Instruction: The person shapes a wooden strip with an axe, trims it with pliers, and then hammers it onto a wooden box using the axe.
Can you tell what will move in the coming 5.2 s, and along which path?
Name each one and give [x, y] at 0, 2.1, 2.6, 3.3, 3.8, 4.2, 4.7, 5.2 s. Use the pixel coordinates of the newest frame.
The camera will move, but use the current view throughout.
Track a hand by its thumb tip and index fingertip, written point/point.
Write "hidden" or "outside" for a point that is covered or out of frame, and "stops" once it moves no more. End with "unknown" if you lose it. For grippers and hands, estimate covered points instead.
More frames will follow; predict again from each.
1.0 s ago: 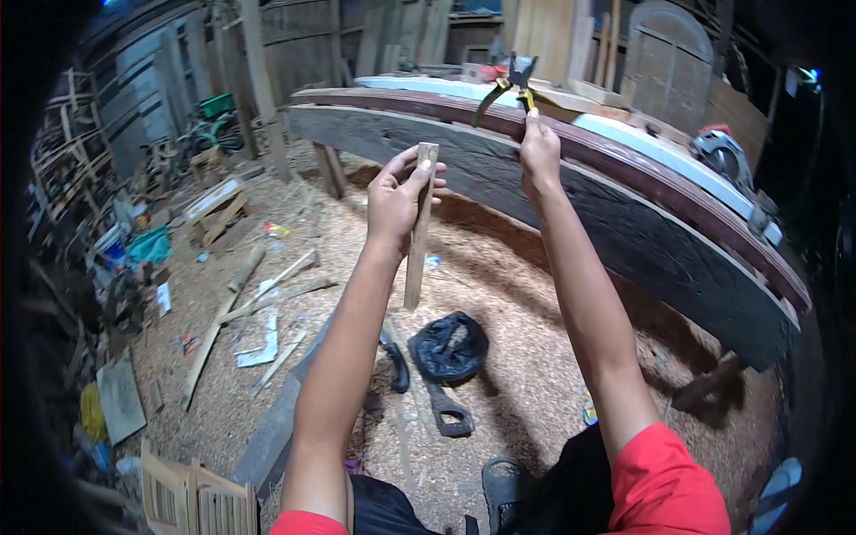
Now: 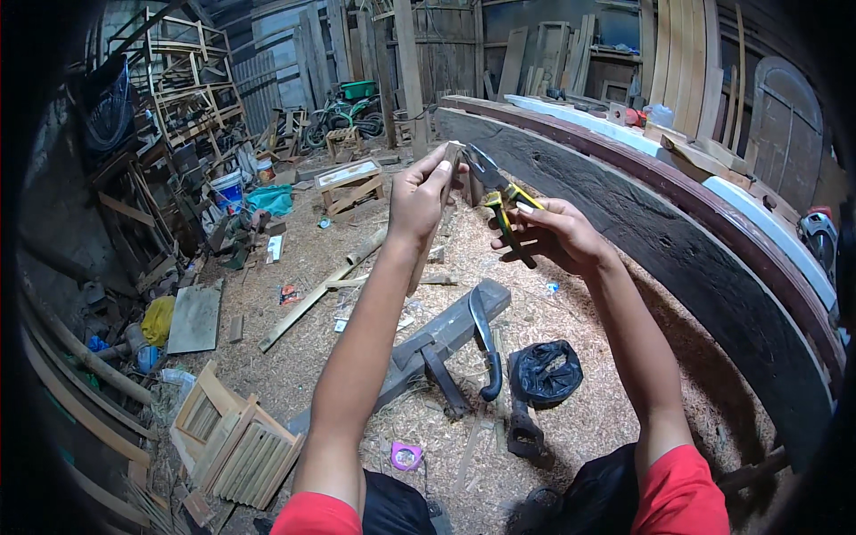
pointed wooden strip: [431, 225] [429, 366] [400, 383] [378, 389] stops
yellow and black pliers: [502, 197] [476, 365] [467, 389] stops
left hand: [447, 158]/[454, 141] [436, 358]/[429, 344] [422, 370]/[421, 356] [416, 373]/[414, 361] [549, 359]/[553, 351] [534, 371]/[536, 362] [536, 356]/[533, 351] [535, 358]/[535, 345]
right hand: [523, 202]/[502, 210] [467, 369]/[479, 370] [449, 366]/[460, 358] [437, 367]/[438, 349] [565, 353]/[567, 354] [562, 368]/[561, 360] [558, 373]/[556, 365] [550, 354]/[551, 356]

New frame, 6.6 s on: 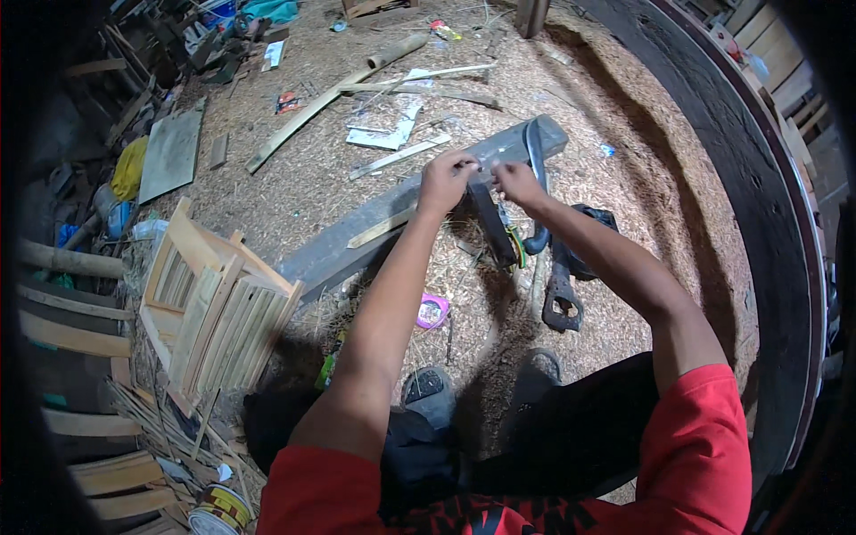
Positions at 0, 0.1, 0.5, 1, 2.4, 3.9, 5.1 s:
pointed wooden strip: [397, 221] [397, 221] [387, 226] [389, 228] [388, 229] [385, 227] [381, 227]
axe with wooden handle: [488, 217] [477, 212] [480, 188] [481, 194] [478, 191] [499, 201] [495, 202]
left hand: [462, 167]/[461, 160] [435, 177]/[434, 171] [435, 186]/[430, 184] [443, 188]/[441, 186] [441, 190]/[437, 186] [432, 194]/[428, 186] [424, 193]/[419, 187]
right hand: [474, 167]/[480, 172] [456, 198]/[479, 179] [463, 183]/[467, 187] [475, 202]/[481, 195] [478, 203]/[483, 191] [489, 203]/[498, 196] [490, 206]/[494, 192]

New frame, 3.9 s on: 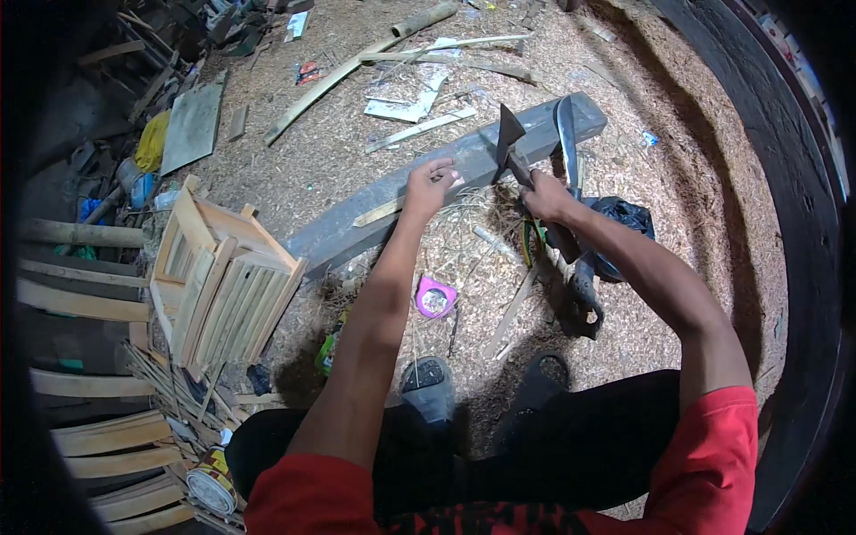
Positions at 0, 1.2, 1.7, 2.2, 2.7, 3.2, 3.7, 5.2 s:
axe with wooden handle: [530, 185] [526, 185] [527, 188] [529, 185] [489, 191] stops
right hand: [519, 186]/[531, 178] [520, 189]/[527, 174] [518, 191]/[527, 177] [519, 190]/[528, 177] [481, 192]/[492, 181] [483, 191]/[492, 179] [488, 200]/[495, 186] [486, 196]/[491, 180]

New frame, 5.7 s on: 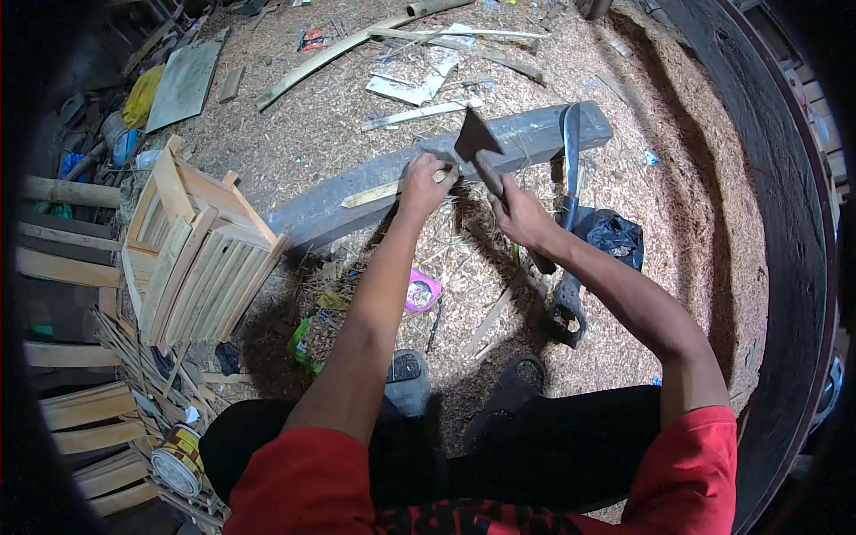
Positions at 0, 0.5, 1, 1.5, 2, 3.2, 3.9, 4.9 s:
pointed wooden strip: [397, 187] [395, 188] [400, 187] [392, 188] [397, 186] [379, 205] [349, 143] [341, 54]
slatted wooden box: [199, 250] [199, 250] [199, 250] [199, 250] [199, 250] [199, 250] [199, 250] [243, 201]
left hand: [454, 173]/[445, 163] [453, 174]/[443, 162] [452, 172]/[446, 163] [454, 169]/[444, 162] [451, 172]/[445, 162] [422, 171]/[423, 157] [347, 135]/[330, 101] [279, 129]/[257, 135]
right hand: [492, 189]/[501, 182] [489, 195]/[499, 185] [491, 197]/[499, 186] [488, 190]/[498, 177] [486, 185]/[496, 177] [492, 170]/[507, 153] [384, 109]/[383, 129] [426, 41]/[410, 53]

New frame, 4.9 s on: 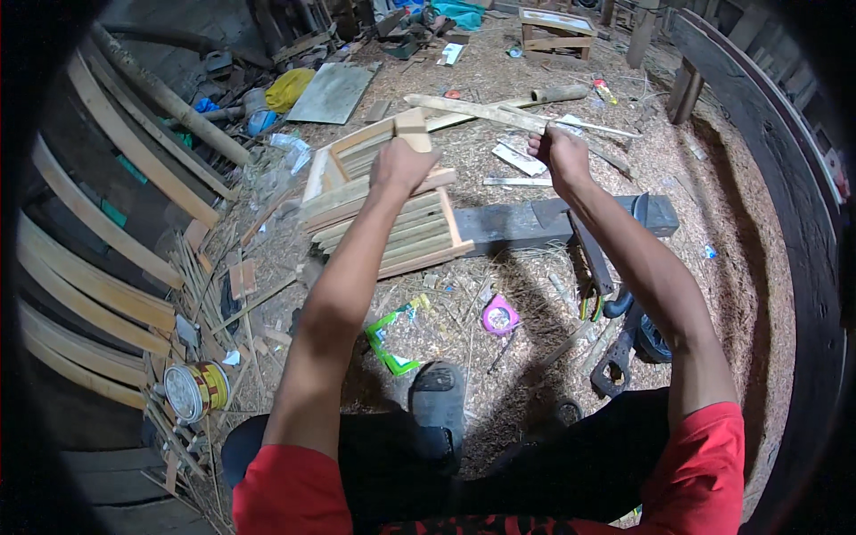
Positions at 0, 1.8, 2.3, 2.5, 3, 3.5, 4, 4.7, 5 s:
pointed wooden strip: [491, 115] [477, 168] [474, 163] [474, 163] [476, 157] [477, 162] stops
slatted wooden box: [381, 198] [480, 174] stops
left hand: [438, 152]/[416, 151] [510, 200]/[496, 149] [509, 194]/[498, 147] [509, 194]/[501, 148] [496, 152]/[497, 145] [500, 162]/[502, 154] stops
right hand: [548, 122]/[536, 128] [547, 151]/[547, 154] [543, 144]/[542, 153] [548, 144]/[544, 151] [546, 151]/[545, 147] [552, 159]/[545, 148] [541, 155]/[543, 152] stops

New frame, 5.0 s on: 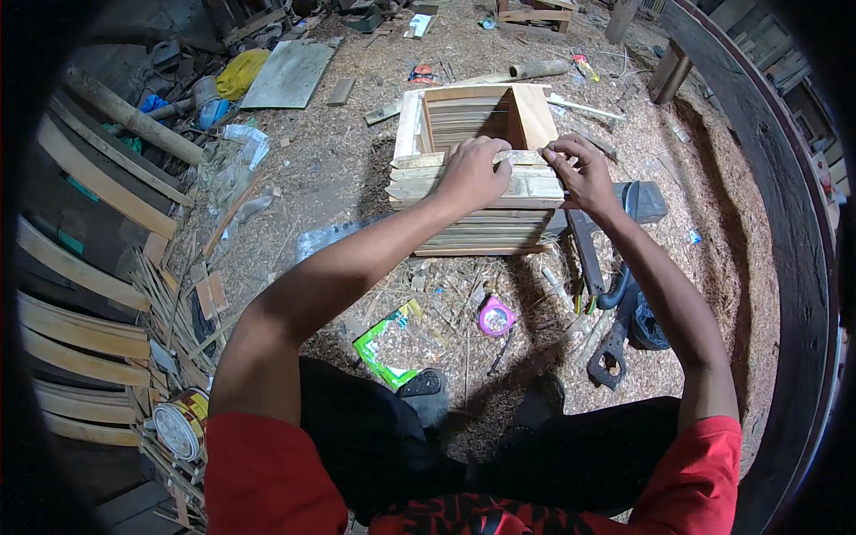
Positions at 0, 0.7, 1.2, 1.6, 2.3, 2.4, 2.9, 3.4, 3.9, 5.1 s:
axe with wooden handle: [584, 245] [584, 245] [584, 245] [584, 245] [580, 241] [580, 240] [622, 179] [617, 167] [622, 155] [611, 172]
slatted wooden box: [475, 169] [476, 167] [481, 165] [482, 164] [493, 166] [496, 165] [481, 164] [481, 163] [479, 162] [490, 162]
left hand: [508, 157]/[505, 143] [545, 186]/[532, 131] [549, 198]/[538, 138] [543, 198]/[536, 143] [549, 198]/[538, 142] [549, 197]/[538, 140] [544, 209]/[538, 144] [536, 203]/[536, 146] [529, 199]/[531, 144] [543, 205]/[539, 147]
right hand: [547, 153]/[548, 148] [547, 153]/[549, 146] [578, 163]/[575, 154] [568, 186]/[568, 186] [565, 244]/[584, 223] [568, 240]/[585, 219] [612, 174]/[607, 178] [605, 175]/[609, 163] [609, 163]/[610, 148] [583, 148]/[576, 156]

